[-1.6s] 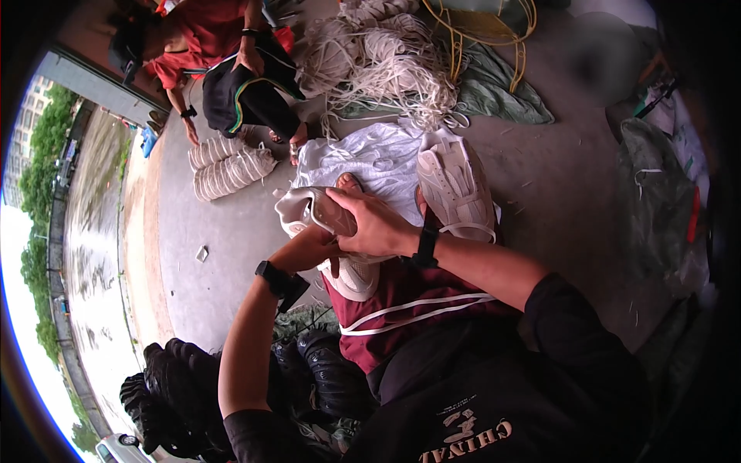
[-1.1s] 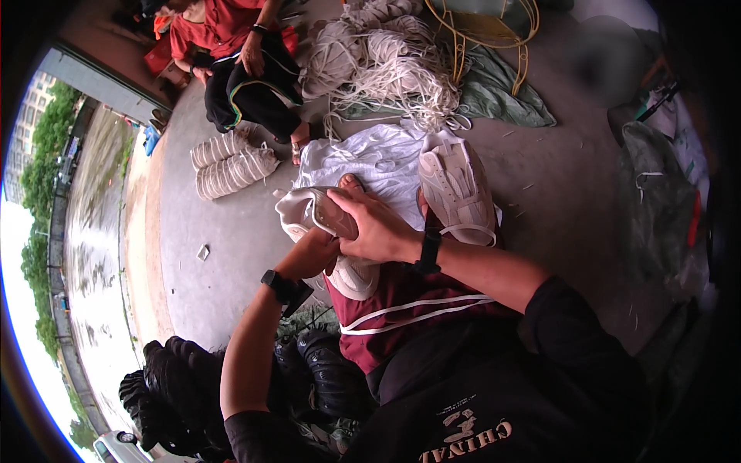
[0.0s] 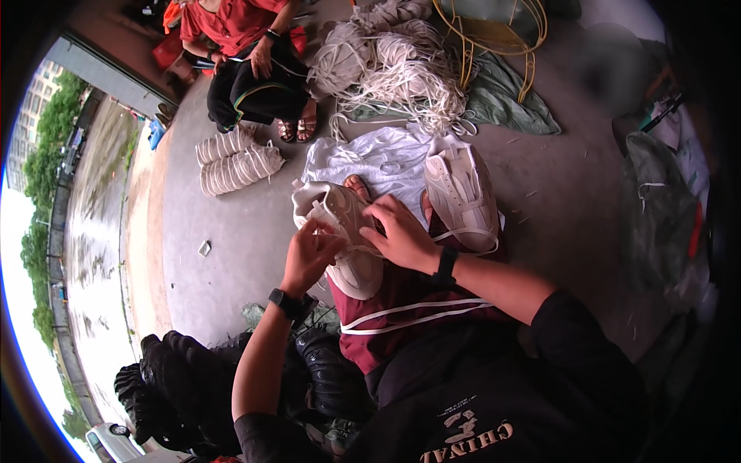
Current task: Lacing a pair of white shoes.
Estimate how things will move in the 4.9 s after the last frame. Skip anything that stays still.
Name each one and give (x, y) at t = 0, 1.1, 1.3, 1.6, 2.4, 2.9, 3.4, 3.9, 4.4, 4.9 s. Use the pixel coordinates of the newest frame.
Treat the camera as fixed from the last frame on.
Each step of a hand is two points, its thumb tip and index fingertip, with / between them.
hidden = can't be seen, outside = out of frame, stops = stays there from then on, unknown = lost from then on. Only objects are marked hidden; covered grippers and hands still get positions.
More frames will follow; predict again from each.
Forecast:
flat white shoelace: (342, 250) (345, 250) (346, 249) (339, 252) (345, 248) (319, 245) (347, 250) (338, 246) (342, 250) (349, 244)
left hand: (345, 237)/(337, 230) (340, 236)/(339, 233) (341, 240)/(340, 239) (323, 237)/(322, 237) (333, 246)/(337, 236) (254, 225)/(248, 213) (340, 242)/(338, 238) (313, 233)/(304, 212) (327, 236)/(326, 233) (348, 247)/(342, 235)
right hand: (368, 231)/(371, 209) (371, 248)/(374, 245) (372, 248)/(374, 244) (373, 246)/(375, 242) (372, 247)/(375, 243) (375, 245)/(378, 244) (373, 247)/(374, 244) (378, 247)/(379, 243) (374, 248)/(375, 245) (372, 243)/(378, 246)

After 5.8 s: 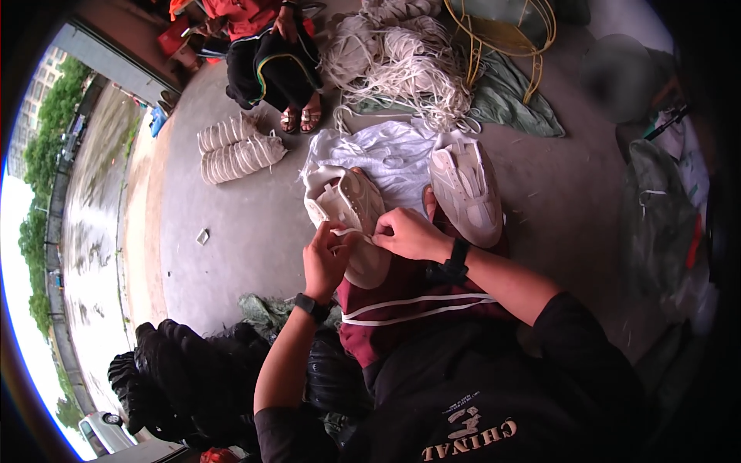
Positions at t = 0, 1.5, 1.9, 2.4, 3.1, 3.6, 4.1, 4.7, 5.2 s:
flat white shoelace: (353, 233) (356, 234) (353, 233) (336, 238) (340, 234) (346, 233) (353, 235) (353, 231) (350, 228)
left hand: (356, 234)/(346, 228) (349, 231)/(347, 226) (345, 229)/(345, 225) (318, 228)/(318, 225) (330, 229)/(331, 219) (336, 229)/(336, 226) (352, 237)/(349, 230) (342, 217)/(335, 219) (340, 214)/(332, 216)
right hand: (381, 237)/(384, 234) (362, 238)/(377, 188) stops

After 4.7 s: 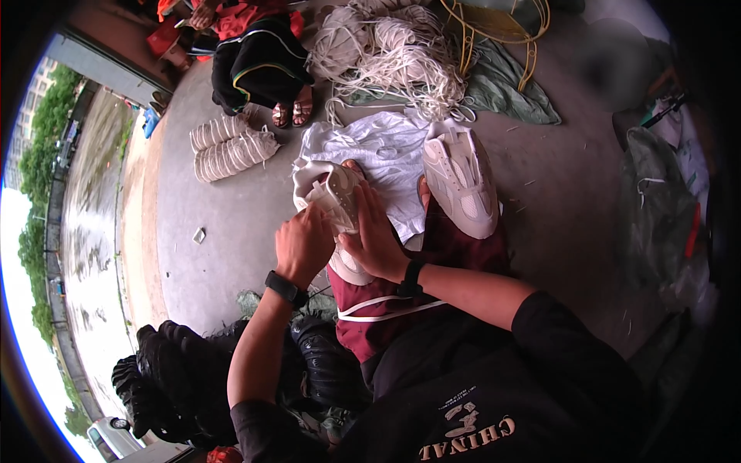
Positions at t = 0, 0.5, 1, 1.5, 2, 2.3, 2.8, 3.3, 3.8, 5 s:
white sneaker: (337, 215) (338, 214) (337, 216) (332, 219) (328, 224) (324, 229) (323, 230) (316, 234) stops
flat white shoelace: (339, 229) (337, 226) (331, 223) (325, 241) (347, 248) (356, 247) (371, 243) (385, 230) (419, 198) (377, 236)
left hand: (328, 216)/(321, 217) (325, 212)/(317, 214) (318, 212)/(311, 218) (305, 246)/(305, 256) (341, 279)/(344, 275) (319, 247)/(310, 242) (323, 254)/(314, 255) (315, 261)/(309, 261) stops

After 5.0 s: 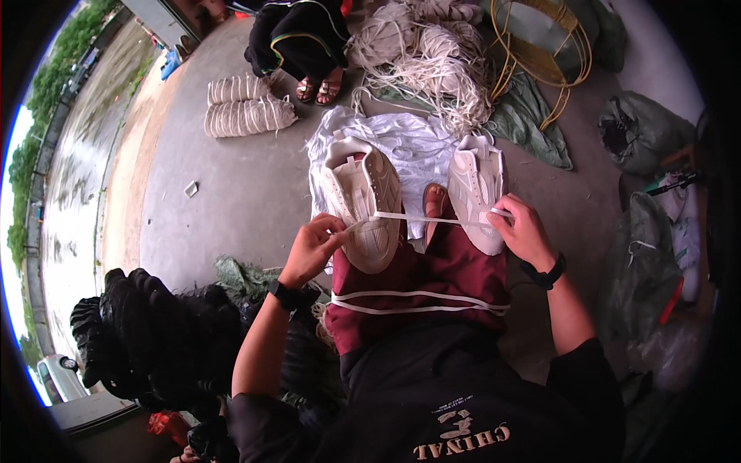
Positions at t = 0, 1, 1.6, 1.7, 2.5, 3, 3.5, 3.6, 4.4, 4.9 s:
white sneaker: (365, 205) (350, 206) (319, 226) (315, 230) (298, 247) (297, 259) (301, 245) (298, 244) (333, 224) (349, 215)
flat white shoelace: (428, 219) (307, 237) (267, 259) (257, 265) (218, 301) (204, 323) (222, 304) (230, 296) (318, 347) (340, 337)
left hand: (349, 235)/(345, 236) (254, 257)/(251, 259) (197, 285)/(195, 288) (187, 290)/(185, 293) (122, 350)/(124, 354) (111, 378)/(115, 381) (107, 369)/(108, 372) (104, 367)/(104, 371) (265, 263)/(265, 257) (330, 231)/(327, 239)
right hand: (497, 214)/(505, 213) (364, 205)/(384, 159) (329, 228)/(346, 186) (323, 232)/(339, 190) (301, 254)/(309, 213) (300, 269)/(307, 227) (312, 250)/(309, 208) (307, 248)/(289, 213) outside outside/(320, 456)

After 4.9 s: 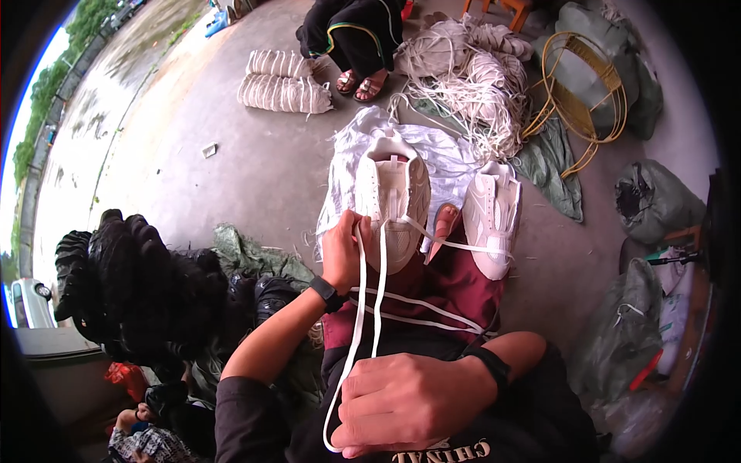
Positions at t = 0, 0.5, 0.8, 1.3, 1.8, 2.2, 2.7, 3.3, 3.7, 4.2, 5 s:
white sneaker: (393, 205) (397, 201) (398, 203) (403, 201) (402, 200) (396, 200) (391, 199) (422, 189) (439, 182) (421, 216) (368, 211)
white sneaker: (492, 221) (492, 221) (492, 221) (492, 221) (492, 221) (492, 221) (484, 222) (475, 218) (470, 210) (462, 213) (458, 211)
flat white shoelace: (377, 318) (388, 308) (388, 310) (399, 306) (389, 288) (361, 273) (358, 259) (385, 249) (406, 242) (384, 280) (342, 275)
left hand: (369, 217)/(363, 224) (375, 214)/(367, 221) (377, 215)/(369, 221) (366, 220)/(368, 216) (385, 215)/(377, 218) (379, 218)/(373, 218) (377, 218)/(369, 221) (405, 210)/(397, 213) (421, 204)/(412, 206) (403, 237)/(394, 238) (353, 233)/(352, 232)
right hand: (357, 454)/(359, 440) (374, 436)/(374, 422) (375, 433)/(378, 418) (387, 424)/(389, 408) (360, 386)/(359, 372) (440, 223)/(439, 195) (500, 208)/(528, 174) (500, 217)/(536, 168) (506, 201)/(536, 156) (494, 221)/(529, 172) (377, 211)/(405, 169)

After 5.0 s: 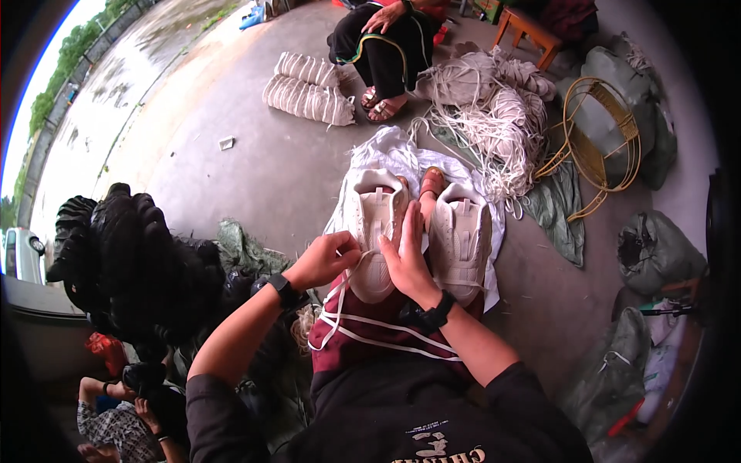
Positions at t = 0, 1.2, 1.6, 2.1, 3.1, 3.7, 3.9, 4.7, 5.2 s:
white sneaker: (376, 235) (370, 240) (381, 238) (393, 244) (402, 246) (410, 245) (413, 245) (407, 250) (399, 248)
flat white shoelace: (343, 292) (340, 297) (351, 301) (360, 302) (361, 300) (374, 301) (375, 301) (371, 307) (374, 289)
left hand: (359, 253)/(358, 252) (360, 262)/(376, 250) (368, 257)/(374, 255) (375, 253)/(373, 252) (385, 256)/(381, 245) (401, 262)/(389, 248) (399, 253)/(389, 247) (399, 258)/(389, 254) (415, 219)/(409, 219)
right hand: (385, 236)/(418, 200) (378, 244)/(414, 209) (387, 245)/(426, 209) (398, 246)/(436, 211) (404, 253)/(443, 214) unknown

